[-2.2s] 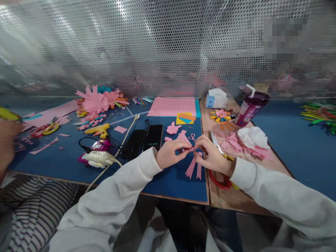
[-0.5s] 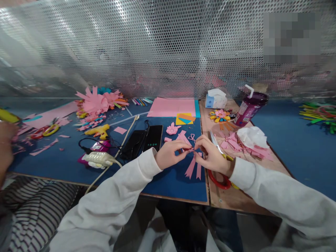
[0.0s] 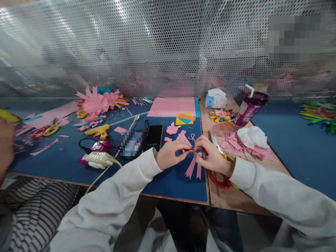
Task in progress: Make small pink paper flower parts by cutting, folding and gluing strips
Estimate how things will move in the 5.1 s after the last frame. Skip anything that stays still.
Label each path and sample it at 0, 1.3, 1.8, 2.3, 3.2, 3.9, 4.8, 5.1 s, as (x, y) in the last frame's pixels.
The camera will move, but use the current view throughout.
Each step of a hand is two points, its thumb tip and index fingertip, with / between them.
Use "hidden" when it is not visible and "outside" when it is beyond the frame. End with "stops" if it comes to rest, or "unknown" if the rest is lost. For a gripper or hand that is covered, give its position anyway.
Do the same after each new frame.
left hand: (190, 151)/(192, 150) (189, 152)/(193, 152) (189, 153)/(192, 152) (188, 153)/(192, 152) (187, 150)/(192, 148) (189, 149)/(191, 143) (188, 145)/(189, 141) (189, 146)/(189, 143)

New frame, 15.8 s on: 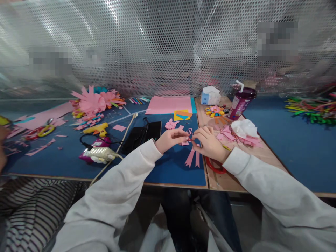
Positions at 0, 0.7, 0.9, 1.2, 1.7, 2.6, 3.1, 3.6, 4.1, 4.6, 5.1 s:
pink paper rectangle: (185, 143) (185, 143) (185, 143) (185, 143) (185, 143) (182, 159) (188, 176) (190, 137) (191, 139) (191, 139) (167, 136)
left hand: (188, 139)/(189, 136) (188, 139)/(189, 136) (188, 139)/(189, 136) (187, 135)/(188, 134) (187, 139)/(188, 132) (177, 159)/(179, 151) (179, 175)/(188, 163) (187, 138)/(187, 134) (190, 141)/(189, 137) (189, 140)/(190, 139) (168, 136)/(170, 134)
right hand: (193, 140)/(193, 141) (194, 140)/(193, 141) (194, 140)/(193, 141) (195, 139)/(193, 140) (194, 140)/(193, 142) (199, 138)/(196, 127) (197, 138)/(193, 129) (195, 145)/(194, 140) (194, 141)/(193, 142) (193, 141)/(191, 143) (196, 138)/(191, 133)

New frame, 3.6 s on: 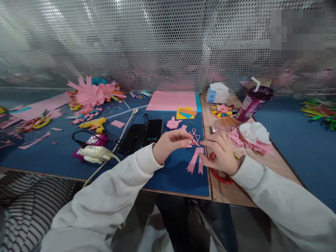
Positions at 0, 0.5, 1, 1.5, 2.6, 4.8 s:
pink paper rectangle: (195, 142) (196, 144) (196, 144) (169, 136) hidden (165, 141)
left hand: (192, 143)/(192, 138) (194, 146)/(193, 141) (194, 144)/(194, 143) (170, 137)/(172, 135) (184, 141)/(185, 142) unknown
right hand: (200, 150)/(200, 145) (199, 146)/(198, 147) (198, 146)/(195, 148) (201, 141)/(195, 136) (198, 143)/(195, 142) (194, 144)/(195, 151)

